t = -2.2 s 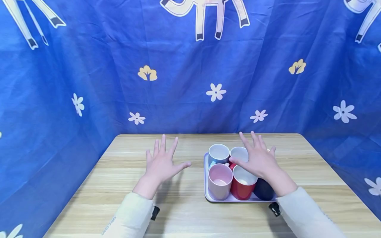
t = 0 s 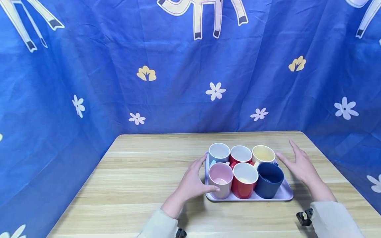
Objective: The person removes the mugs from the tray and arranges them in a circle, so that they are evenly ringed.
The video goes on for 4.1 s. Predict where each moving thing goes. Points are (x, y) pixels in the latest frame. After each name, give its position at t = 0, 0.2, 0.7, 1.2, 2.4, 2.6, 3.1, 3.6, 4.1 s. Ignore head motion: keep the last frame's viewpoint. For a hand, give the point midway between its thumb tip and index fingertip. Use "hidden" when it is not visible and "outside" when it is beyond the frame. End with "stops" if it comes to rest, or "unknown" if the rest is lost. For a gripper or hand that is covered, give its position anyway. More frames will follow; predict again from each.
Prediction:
pink mug: (221, 180) (221, 180) (221, 180) (221, 180) (221, 180) (220, 180) (218, 175) (214, 153) (198, 140)
left hand: (203, 172) (204, 173) (207, 176) (209, 178) (211, 178) (210, 178) (208, 171) (203, 149) (188, 136)
right hand: (277, 146) (278, 149) (281, 159) (282, 167) (276, 180) stops

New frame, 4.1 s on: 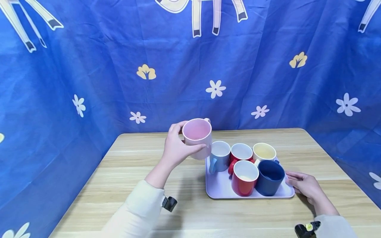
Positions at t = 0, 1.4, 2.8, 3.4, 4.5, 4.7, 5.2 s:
pink mug: (198, 138) (177, 144) (170, 145) stops
left hand: (187, 134) (167, 140) (160, 142) (161, 143) (158, 145) (161, 146) (180, 150)

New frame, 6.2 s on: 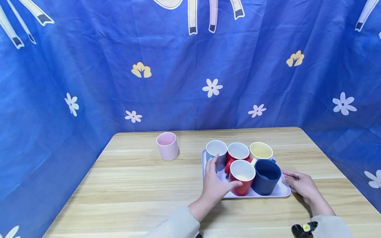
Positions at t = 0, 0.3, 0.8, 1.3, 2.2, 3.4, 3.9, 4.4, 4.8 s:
red mug with white interior: (242, 177) (242, 177) (242, 177) (241, 177) (240, 175) (222, 150) (199, 147) (181, 154) (169, 161)
left hand: (220, 168) (228, 173) (232, 175) (232, 173) (231, 171) (213, 146) (189, 142) (170, 149) (156, 156)

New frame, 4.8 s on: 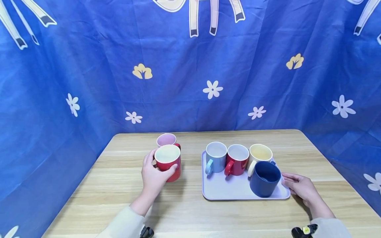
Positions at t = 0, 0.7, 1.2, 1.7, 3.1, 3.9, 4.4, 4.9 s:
red mug with white interior: (168, 162) (147, 165) (140, 159) (142, 153) (148, 153) stops
left hand: (156, 157) (135, 161) (126, 155) (129, 149) (135, 148) (136, 150) (134, 148) (142, 152)

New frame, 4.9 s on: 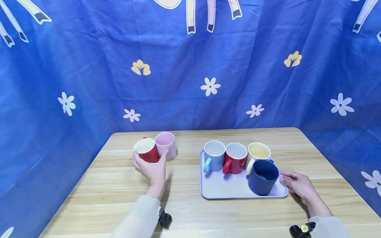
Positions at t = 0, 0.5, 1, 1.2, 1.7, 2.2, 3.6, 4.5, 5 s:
navy blue mug: (263, 177) (263, 177) (263, 177) (263, 177) (263, 177) (263, 177) (263, 177) (263, 172) (264, 163)
left hand: (140, 150) (163, 152) (192, 157) (204, 160) (227, 165) (242, 168) (256, 173) (256, 168) (256, 158)

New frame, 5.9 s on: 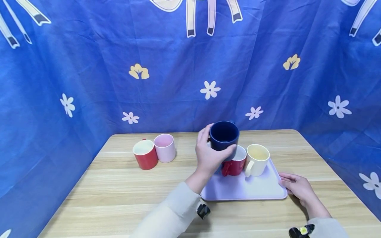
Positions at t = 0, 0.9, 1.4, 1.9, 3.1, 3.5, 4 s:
navy blue mug: (224, 139) (188, 146) (183, 151) (182, 154) stops
left hand: (215, 135) (179, 141) (175, 147) (173, 151) stops

